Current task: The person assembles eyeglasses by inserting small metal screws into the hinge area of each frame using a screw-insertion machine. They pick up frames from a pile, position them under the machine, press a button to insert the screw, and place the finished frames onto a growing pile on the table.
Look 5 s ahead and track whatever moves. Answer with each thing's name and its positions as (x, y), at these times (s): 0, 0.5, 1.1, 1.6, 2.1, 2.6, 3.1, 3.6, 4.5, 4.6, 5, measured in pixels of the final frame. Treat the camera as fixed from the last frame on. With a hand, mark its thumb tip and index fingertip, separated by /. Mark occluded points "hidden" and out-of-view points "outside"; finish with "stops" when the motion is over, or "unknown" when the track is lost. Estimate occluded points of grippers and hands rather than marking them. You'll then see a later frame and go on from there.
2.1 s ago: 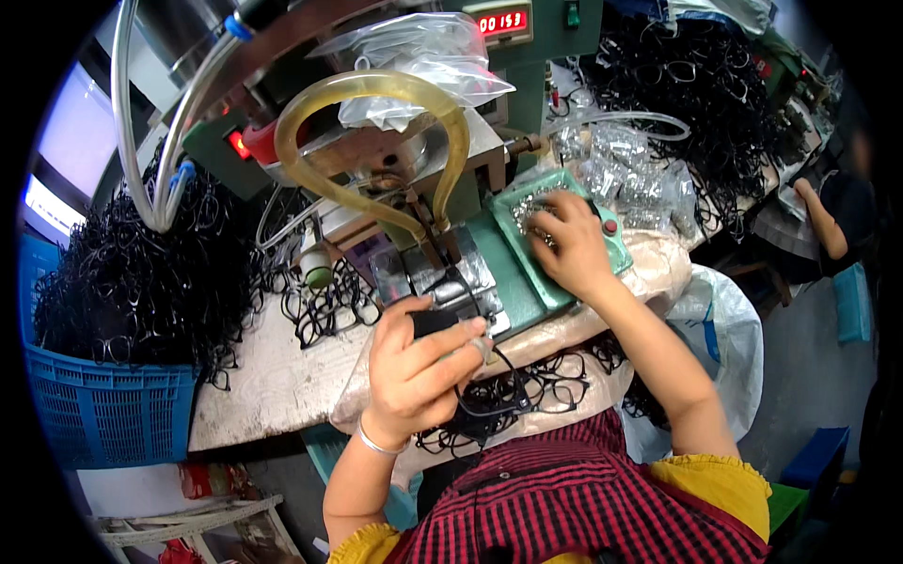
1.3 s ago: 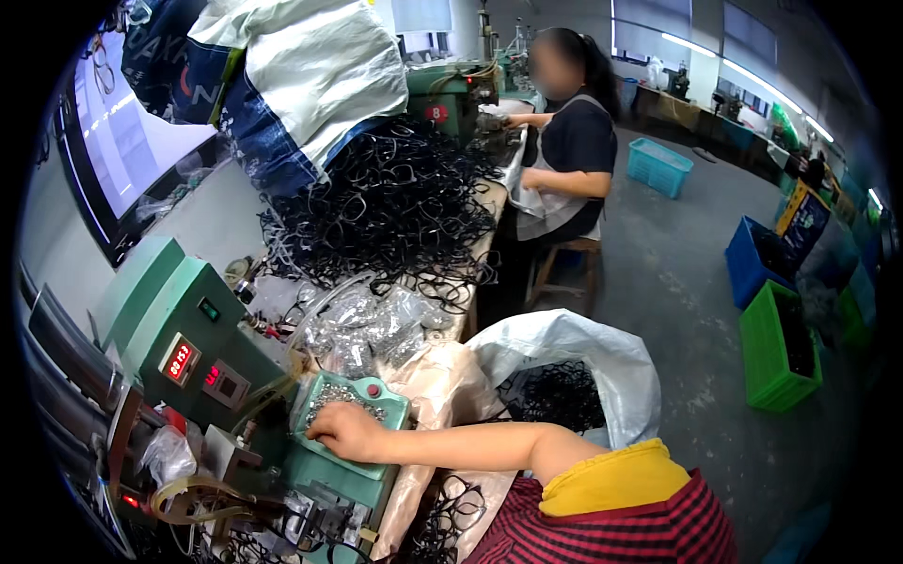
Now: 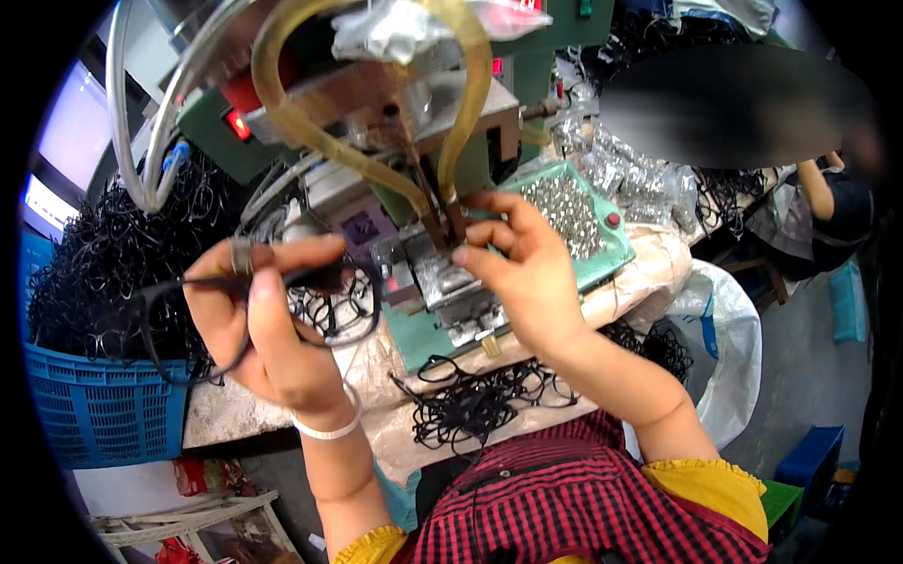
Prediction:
black eyeglass frame: (261, 313) (478, 334) (567, 368) (567, 368) (567, 368) hidden hidden hidden hidden hidden hidden
black eyeglass frame: hidden hidden hidden hidden hidden (272, 285) (268, 326) (484, 347) stops
left hand: (256, 283)/(255, 249) (486, 314)/(506, 319) (361, 325)/(349, 307) (277, 297)/(265, 292) (269, 291)/(269, 287) (294, 289)/(275, 273) (312, 312)/(283, 299) (484, 352)/(489, 343) (274, 283)/(265, 281) (295, 273)/(282, 278) (259, 324)/(259, 323)
right hand: (461, 264)/(469, 206) (562, 221)/(569, 217) (570, 214)/(572, 207) (532, 224)/(528, 217) (489, 240)/(485, 218) (455, 254)/(459, 202) (463, 283)/(469, 207) (572, 220)/(575, 218) (547, 202)/(546, 198) (556, 213)/(555, 209) (605, 274)/(605, 262)

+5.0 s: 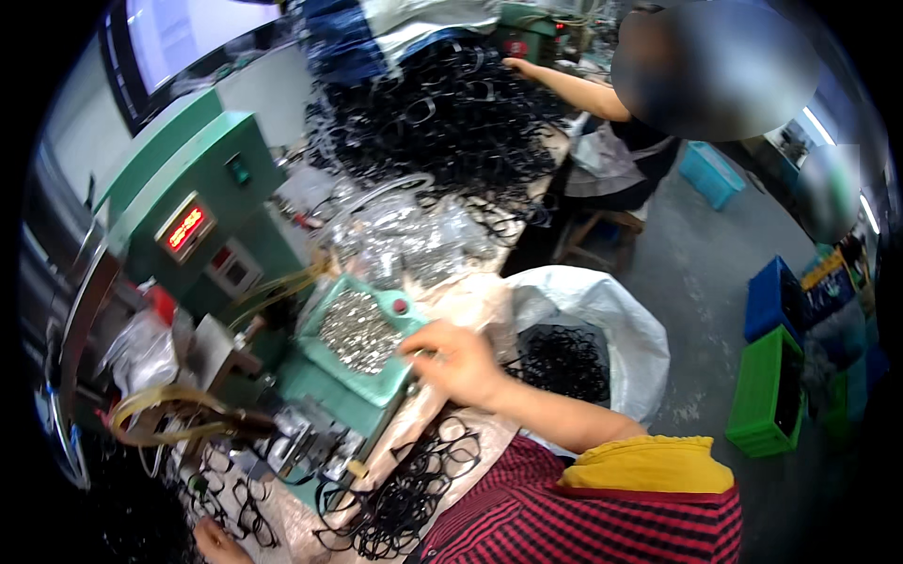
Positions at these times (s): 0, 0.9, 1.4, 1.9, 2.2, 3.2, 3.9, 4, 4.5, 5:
black eyeglass frame: hidden (188, 479) (188, 479) (322, 506) (342, 465) (341, 464) (341, 464) (341, 464) hidden hidden
black eyeglass frame: hidden hidden hidden hidden hidden hidden (220, 486) (224, 498) (186, 525) (324, 480)
left hand: (207, 520)/(207, 519) (182, 494)/(177, 481) (179, 491)/(176, 477) (293, 510)/(297, 512) (340, 483)/(331, 474) (197, 484)/(196, 481) (206, 485)/(206, 482) (214, 496)/(212, 491) (190, 525)/(170, 508) (333, 484)/(328, 474)
right hand: (414, 358)/(408, 349) (280, 419)/(267, 372) (277, 415)/(269, 371) (361, 399)/(332, 384) (375, 332)/(378, 328) (348, 342)/(342, 333) (292, 395)/(282, 373) (284, 406)/(275, 377) (289, 429)/(265, 379) (364, 329)/(362, 322)

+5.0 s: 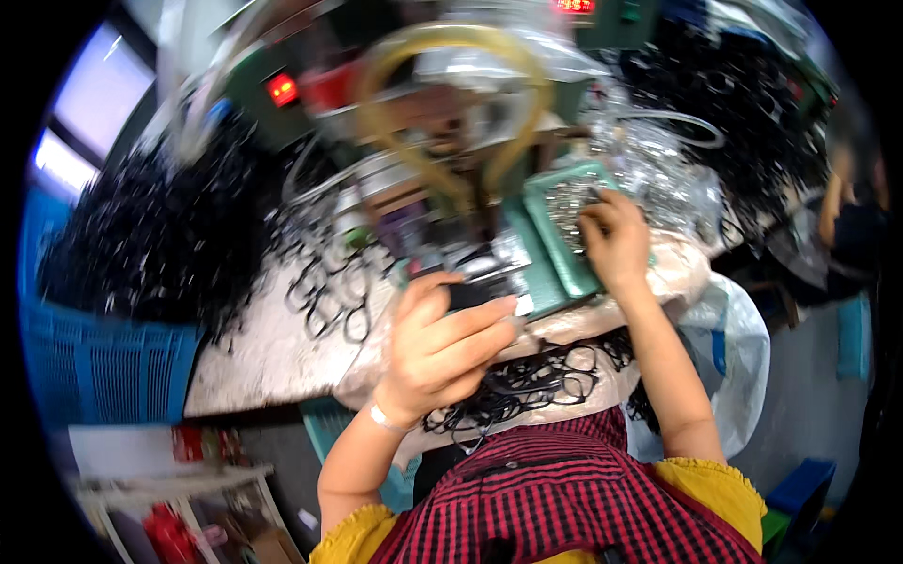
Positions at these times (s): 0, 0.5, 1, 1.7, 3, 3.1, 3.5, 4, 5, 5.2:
black eyeglass frame: (487, 331) (507, 321) (507, 321) (507, 321) hidden hidden hidden hidden hidden hidden
black eyeglass frame: hidden hidden (310, 289) (330, 316) (507, 322) (507, 322) (507, 322) (507, 322) hidden hidden
black eyeglass frame: hidden hidden hidden hidden hidden hidden hidden (286, 275) (505, 328) (512, 327)
left hand: (494, 341)/(507, 329) (307, 293)/(308, 280) (297, 270)/(310, 264) (280, 285)/(314, 275) (399, 267)/(364, 252) (406, 242)/(369, 222) (295, 253)/(294, 235) (296, 299)/(292, 285) (501, 345)/(510, 332) (509, 341)/(520, 324)
right hand: (588, 219)/(590, 212) (587, 207)/(586, 198) (594, 220)/(591, 210) (503, 236)/(518, 181) (615, 221)/(614, 209) (590, 210)/(588, 202) (592, 218)/(590, 206) (554, 240)/(562, 202) (582, 230)/(587, 220) (591, 222)/(596, 216)

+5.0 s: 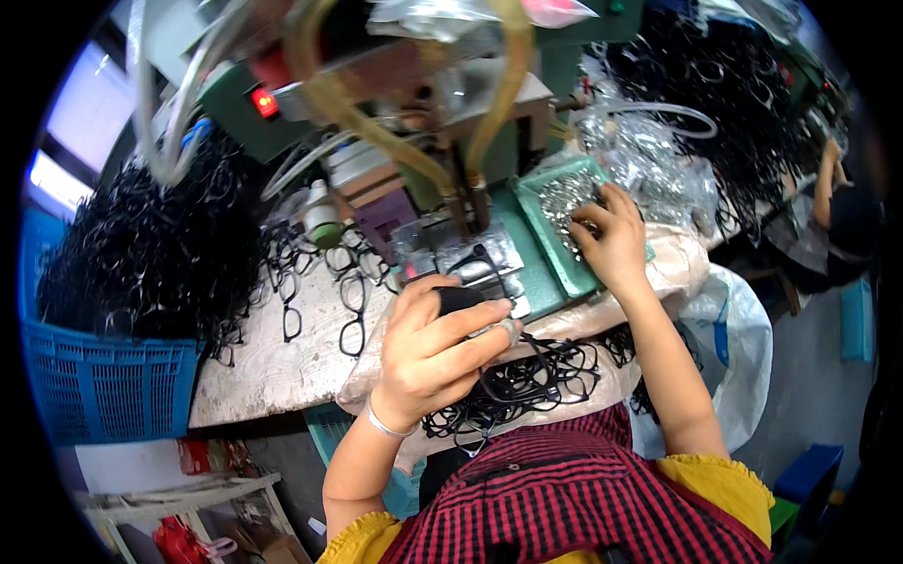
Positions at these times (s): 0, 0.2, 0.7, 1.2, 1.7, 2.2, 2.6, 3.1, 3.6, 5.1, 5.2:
black eyeglass frame: (291, 303) (291, 303) (291, 303) (294, 306) (331, 300) (303, 259) (494, 335) (534, 312) (526, 313) hidden hidden
black eyeglass frame: (353, 313) (353, 313) (353, 313) (353, 313) (353, 313) (353, 313) (353, 313) (353, 313) hidden (281, 299) (314, 343)
left hand: (499, 349)/(507, 335) (506, 344)/(517, 327) (386, 228)/(373, 229) (306, 290)/(299, 293) (311, 287)/(314, 292) (304, 271)/(301, 249) (504, 350)/(514, 338) (505, 342)/(517, 328) (378, 224)/(329, 196) (322, 289)/(319, 268) (357, 307)/(356, 290)
right hand: (579, 228)/(583, 217) (587, 219)/(592, 212) (591, 204)/(595, 202) (594, 217)/(594, 208) (534, 206)/(526, 194) (485, 239)/(494, 205) (599, 236)/(605, 221) (601, 203)/(601, 198) (599, 217)/(600, 206) (490, 250)/(501, 190) (498, 254)/(508, 188)

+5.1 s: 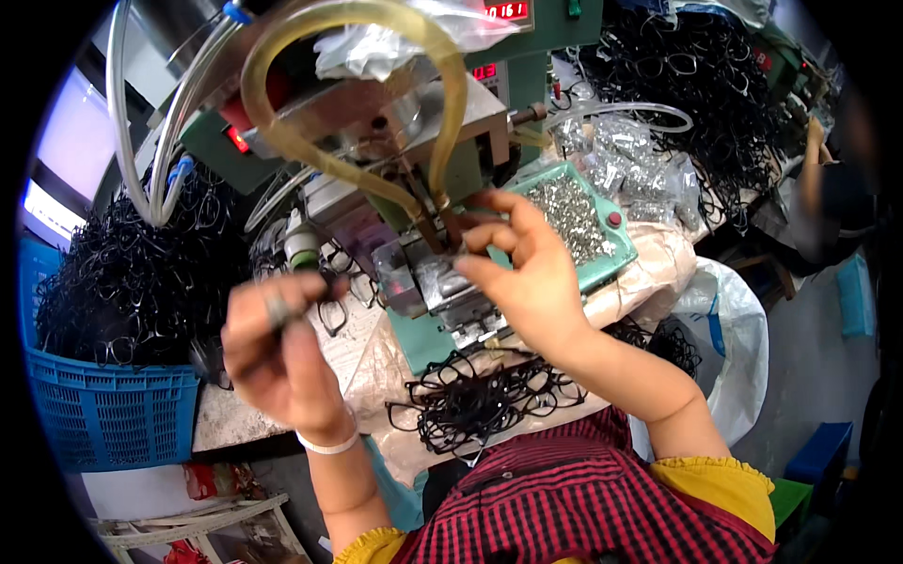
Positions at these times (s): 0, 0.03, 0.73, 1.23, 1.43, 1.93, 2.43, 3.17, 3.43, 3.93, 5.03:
black eyeglass frame: (268, 324) (298, 362) (331, 341) (476, 343) (491, 344) (486, 338) (486, 338) (486, 338) hidden hidden hidden
black eyeglass frame: hidden hidden hidden hidden hidden hidden hidden (282, 361) (308, 329) (482, 340) (479, 340)
black eyeglass frame: hidden hidden hidden hidden hidden hidden hidden hidden hidden (280, 385) (280, 365)
left hand: (307, 314)/(303, 294) (338, 329)/(336, 313) (368, 343)/(366, 333) (473, 361)/(491, 344) (482, 363)/(499, 340) (354, 294)/(351, 284) (299, 281)/(303, 289) (281, 372)/(283, 353) (331, 334)/(336, 323) (486, 351)/(488, 343) (290, 367)/(278, 368)
right hand: (466, 267)/(474, 208) (474, 270)/(480, 206) (497, 258)/(505, 243) (571, 218)/(575, 215) (575, 210)/(576, 206) (579, 227)/(576, 218) (565, 236)/(562, 226) (471, 259)/(473, 210) (491, 283)/(478, 228) (561, 230)/(566, 222) (557, 229)/(554, 218)

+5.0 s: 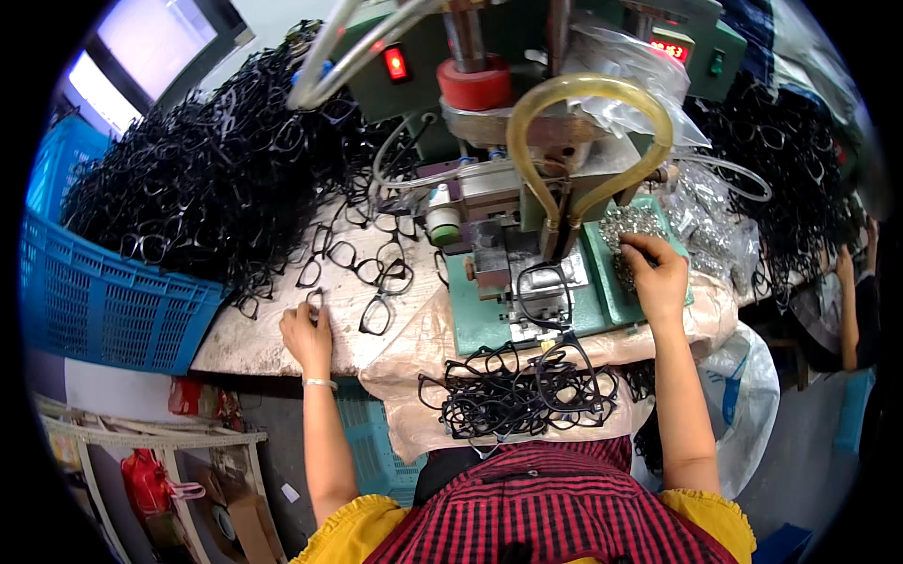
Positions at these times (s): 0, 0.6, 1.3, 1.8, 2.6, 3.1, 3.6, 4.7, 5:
black eyeglass frame: (313, 307) (393, 290) (564, 354) (556, 337) (558, 337) (558, 337) hidden hidden hidden
black eyeglass frame: (356, 262) (356, 262) (356, 262) (356, 262) (356, 262) (353, 270) (357, 290) (383, 311) (375, 249)
left hand: (323, 312)/(309, 310) (369, 270)/(385, 270) (559, 328)/(572, 347) (577, 315)/(592, 329) (351, 225)/(341, 222) (350, 271)/(342, 277) (366, 279)/(371, 266) (405, 328)/(411, 309) (374, 302)/(377, 295)
right hand: (631, 251)/(631, 241) (570, 253)/(583, 228) (634, 266)/(641, 249) (663, 238)/(659, 228) (631, 252)/(629, 241) (637, 288)/(638, 268) (561, 257)/(580, 205) (673, 271)/(672, 265) (644, 261)/(644, 254)

